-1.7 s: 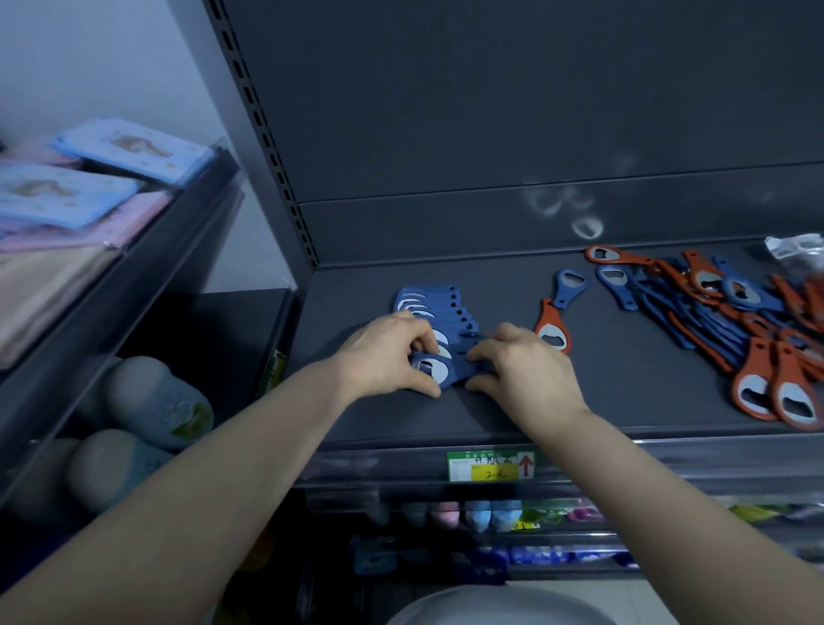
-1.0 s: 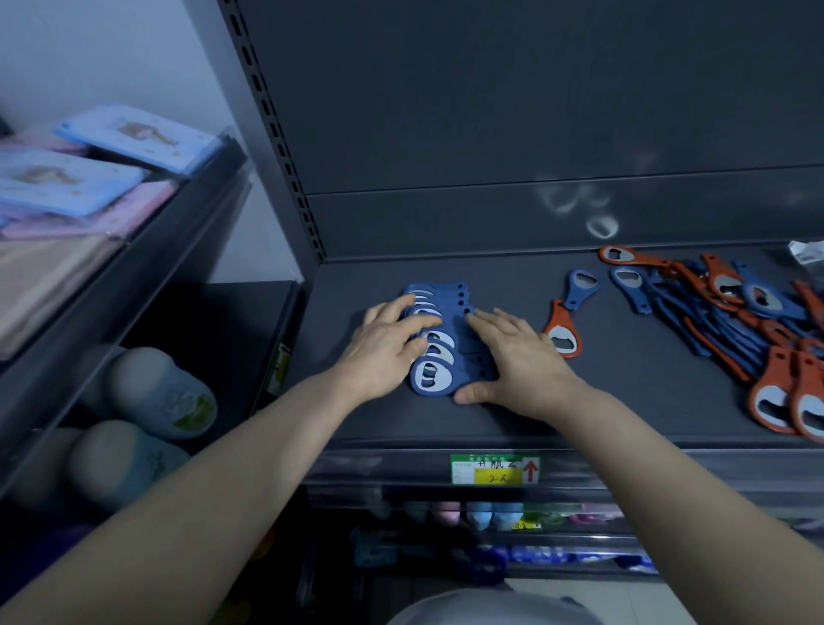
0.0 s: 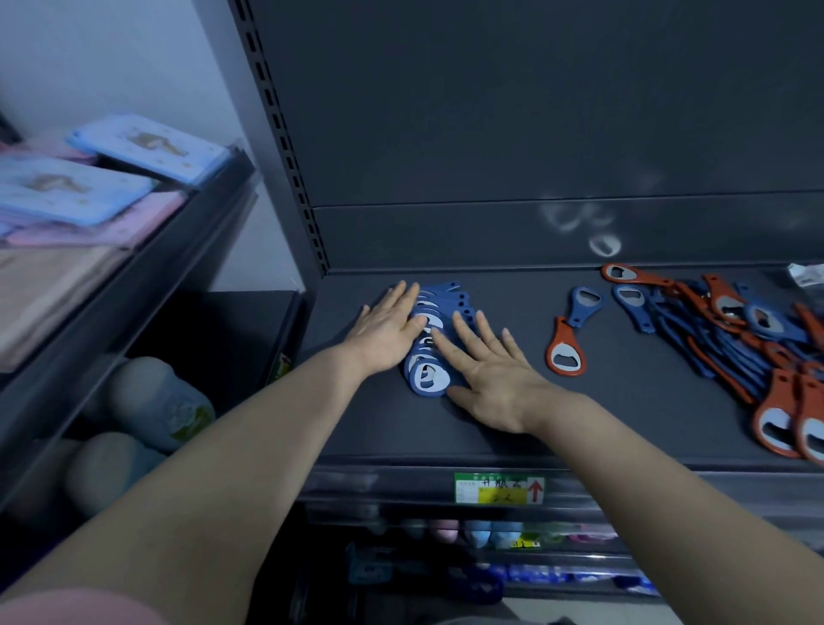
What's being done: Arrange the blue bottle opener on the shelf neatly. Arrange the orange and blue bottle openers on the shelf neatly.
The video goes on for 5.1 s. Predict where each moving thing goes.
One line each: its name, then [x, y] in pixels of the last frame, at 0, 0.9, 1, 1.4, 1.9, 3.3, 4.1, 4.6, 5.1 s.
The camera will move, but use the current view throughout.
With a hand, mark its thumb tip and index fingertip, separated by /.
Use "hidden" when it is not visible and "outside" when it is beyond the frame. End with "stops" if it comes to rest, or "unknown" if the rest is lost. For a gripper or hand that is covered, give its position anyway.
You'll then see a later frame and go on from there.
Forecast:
row of blue bottle openers: [438, 331] [441, 323] [442, 324] [439, 320] [440, 317] [442, 307] stops
blue bottle opener: [438, 378] [445, 362] [447, 363] [444, 361] hidden hidden hidden hidden hidden
blue bottle opener: [583, 304] [583, 304] [583, 304] [583, 304] [583, 304] [560, 306] [467, 371] [440, 363] hidden
blue bottle opener: [633, 305] [633, 305] [633, 305] [633, 305] [633, 305] [617, 299] [529, 316] [450, 391] [474, 377]
left hand: [422, 314]/[413, 282] [408, 294]/[412, 280] [412, 290]/[415, 278] [409, 314]/[406, 299] [410, 337]/[418, 308] [551, 299]/[546, 284] [467, 379]/[462, 364] [439, 358]/[420, 316] [484, 326]/[492, 319]
right hand: [448, 381]/[433, 326] [449, 286]/[442, 258] [443, 284]/[441, 260] [457, 293]/[455, 259] [428, 349]/[469, 303] [637, 320]/[617, 310] [544, 329]/[532, 312] [463, 393]/[459, 367] [524, 370]/[520, 358]

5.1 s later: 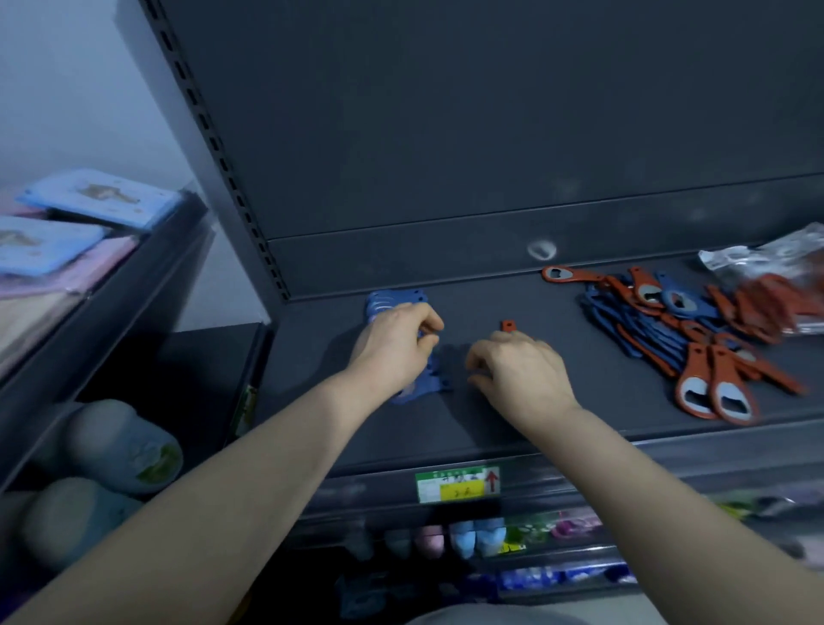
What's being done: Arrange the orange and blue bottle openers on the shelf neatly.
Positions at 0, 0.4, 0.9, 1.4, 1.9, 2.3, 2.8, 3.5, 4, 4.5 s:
orange bottle opener: [507, 327] [524, 329] [541, 331] [500, 316] [468, 299] [479, 299] stops
orange bottle opener: [695, 384] [690, 385] [682, 387] [542, 345] [483, 306] [488, 303] [495, 299] [495, 299] hidden hidden
orange bottle opener: [568, 274] [568, 274] [568, 274] [568, 274] [568, 274] [568, 274] [579, 278] [565, 282] [524, 302] [486, 313]
orange bottle opener: [730, 389] [730, 389] [730, 389] [730, 389] [730, 389] [723, 388] [715, 388] [656, 306] [573, 316] [506, 330]
left hand: [431, 333]/[438, 326] [552, 352]/[544, 328] [558, 342]/[525, 321] [495, 322]/[485, 299] [467, 292]/[465, 286] [537, 286]/[546, 275] [568, 284]/[566, 276] [575, 285]/[549, 272] [516, 303]/[512, 294] [482, 311]/[467, 291]
right hand: [470, 369]/[466, 359] [682, 364]/[652, 353] [679, 377]/[654, 359] [553, 336]/[543, 328] [492, 298]/[486, 291] [580, 293]/[563, 292] [727, 355]/[684, 352] [664, 309]/[674, 295] [585, 312]/[585, 300] [517, 325]/[516, 313]

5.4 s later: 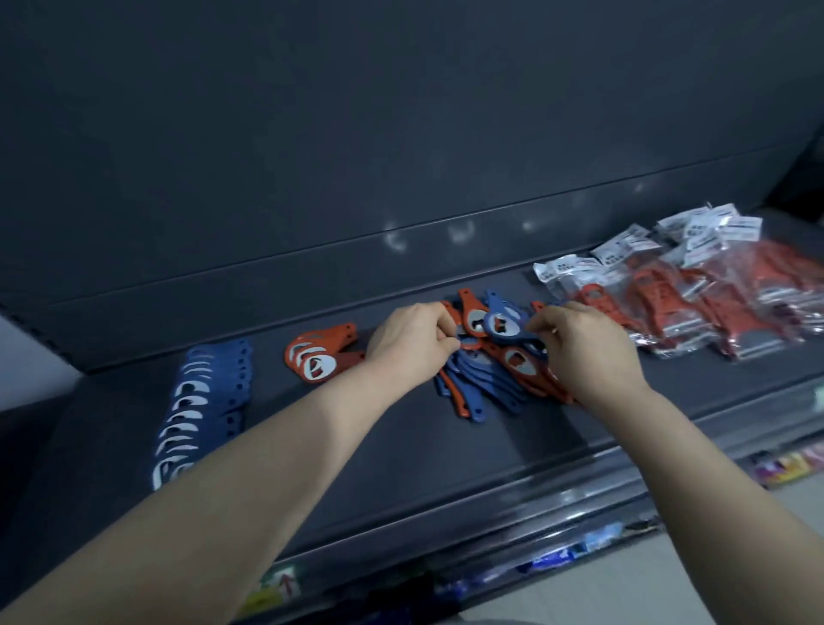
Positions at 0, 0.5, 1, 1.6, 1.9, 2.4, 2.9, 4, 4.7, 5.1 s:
orange bottle opener: [521, 365] [532, 375] [489, 375] [328, 370] [307, 367] hidden hidden hidden hidden hidden
orange bottle opener: [569, 380] [568, 377] [523, 360] [352, 401] [325, 381] [329, 379] stops
blue bottle opener: hidden hidden hidden hidden hidden hidden hidden [483, 385] [189, 497] [173, 486]
blue bottle opener: hidden hidden hidden hidden hidden hidden hidden [514, 355] [224, 519] [161, 519]
left hand: [456, 339]/[453, 337] [531, 356]/[531, 337] [479, 365]/[475, 355] [316, 374]/[301, 364] [284, 344]/[280, 348] [412, 350]/[411, 345] [450, 348]/[438, 341] [481, 376]/[476, 366] [183, 496]/[165, 492] [142, 458]/[140, 460]
right hand: [548, 336]/[529, 326] [572, 387]/[599, 369] [530, 379]/[535, 364] [357, 402]/[354, 381] [332, 376]/[327, 354] [484, 361]/[470, 357] [473, 386]/[486, 363] [516, 369]/[517, 349] [263, 510]/[254, 489] [188, 505]/[193, 466]

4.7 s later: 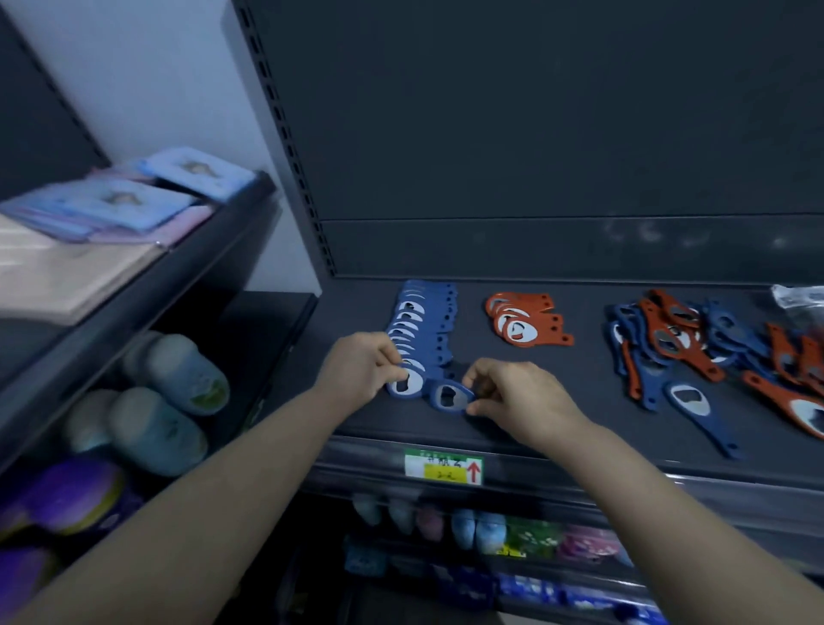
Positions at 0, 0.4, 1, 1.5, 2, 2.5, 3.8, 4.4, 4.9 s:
blue bottle opener: [455, 397] [405, 382] [402, 382] [410, 384] [419, 387] [419, 387] hidden hidden hidden
blue bottle opener: hidden hidden hidden hidden hidden [664, 315] [552, 330] [407, 401] [385, 390]
blue bottle opener: [699, 412] [699, 412] [699, 412] [707, 408] [714, 403] [720, 380] [630, 340] [431, 383] [393, 405]
left hand: [408, 378]/[399, 369] [388, 340]/[387, 341] [374, 330]/[383, 316] [558, 331]/[564, 323] [684, 387]/[669, 367] [656, 343]/[672, 334] [554, 323]/[558, 298] [410, 399]/[392, 380] [375, 344]/[374, 343]
right hand: [470, 408]/[467, 389] [414, 384]/[419, 359] [414, 385]/[441, 351] [651, 365]/[626, 349] [716, 421]/[736, 396] [723, 378]/[740, 371] [632, 349]/[634, 331] [435, 397]/[441, 375] [390, 405]/[402, 379]

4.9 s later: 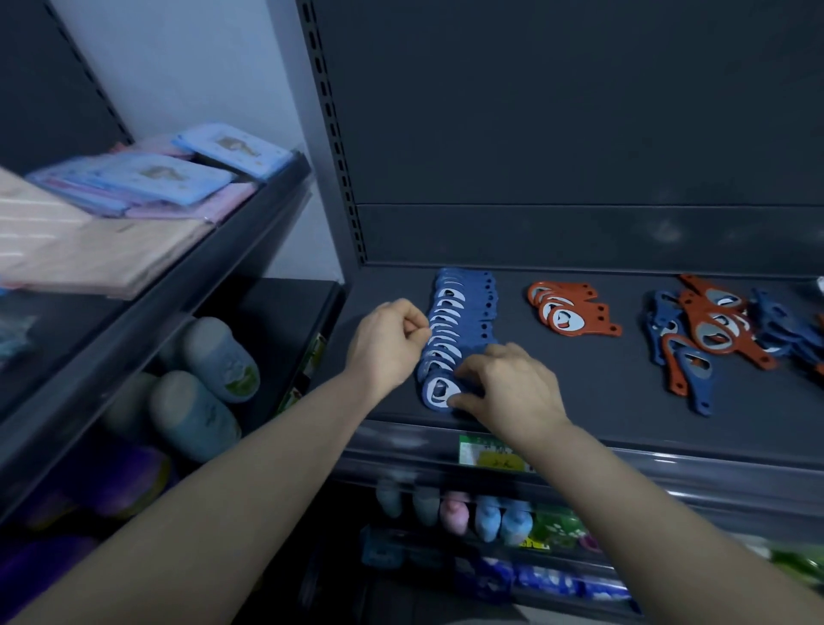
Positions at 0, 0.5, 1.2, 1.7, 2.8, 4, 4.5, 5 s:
blue bottle opener: [447, 392] hidden hidden hidden hidden hidden hidden [449, 417]
blue bottle opener: hidden hidden hidden hidden outside [707, 289] [569, 288] [555, 291]
blue bottle opener: hidden hidden hidden hidden outside outside [688, 285] [581, 305]
left hand: [425, 330]/[426, 328] [575, 309]/[560, 272] [663, 304]/[632, 278] [721, 286]/[710, 275] outside/[808, 310] [674, 281]/[680, 285] [545, 275]/[553, 282] [546, 291]/[540, 282]
right hand: [446, 392]/[454, 366] [634, 354]/[624, 329] [708, 335]/[718, 299] [817, 325]/[796, 296] outside outside [681, 305]/[657, 270] [587, 307]/[569, 289]

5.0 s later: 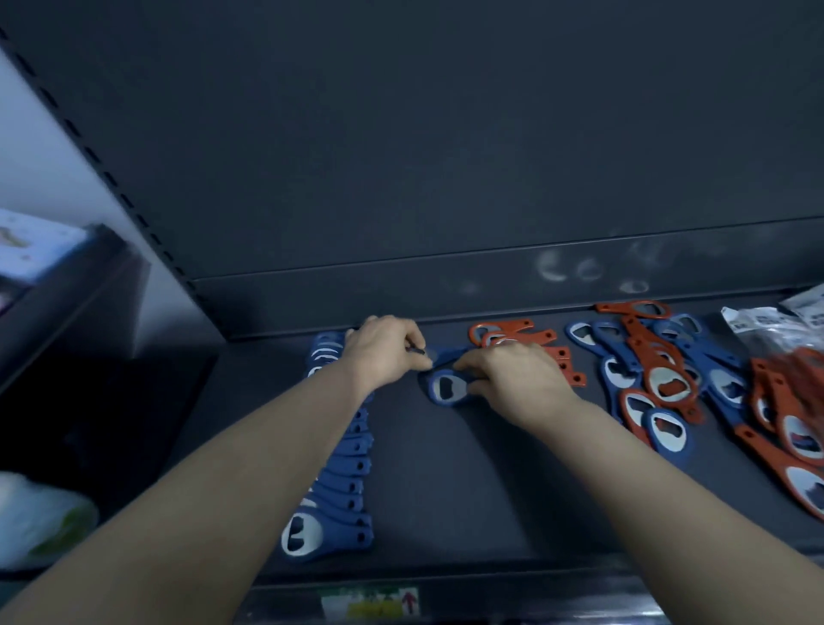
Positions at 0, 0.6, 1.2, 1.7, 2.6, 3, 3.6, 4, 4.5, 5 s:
blue bottle opener: [452, 387] [466, 367] [466, 367] [466, 367] hidden hidden hidden hidden hidden hidden
blue bottle opener: [617, 378] [617, 378] [629, 375] [623, 373] [438, 375] [424, 363] hidden hidden hidden hidden
blue bottle opener: [667, 434] [667, 434] [675, 441] [690, 389] [467, 414] [433, 385] [450, 380] stops
blue bottle opener: [587, 338] [587, 338] [587, 338] [587, 338] [587, 338] [587, 338] [593, 345] [597, 349] [601, 355] [520, 334]
blue bottle opener: hidden hidden hidden hidden [613, 341] [613, 341] [613, 341] [614, 325] [626, 335] [578, 319]
left hand: [428, 355]/[422, 344] [454, 333]/[468, 329] [626, 354]/[632, 357] [645, 387]/[609, 342] [438, 375]/[425, 357] [403, 332]/[403, 323] [586, 327]/[587, 316] [596, 331]/[580, 312] [595, 356]/[588, 319] [520, 338]/[514, 333]
right hand: [467, 377]/[449, 354] [494, 358]/[481, 345] [665, 451]/[716, 417] [701, 414]/[712, 379] [491, 412]/[470, 388] [451, 378]/[434, 356] [694, 369]/[671, 349] [612, 337]/[627, 331] [670, 337]/[660, 317] [595, 317]/[586, 305]

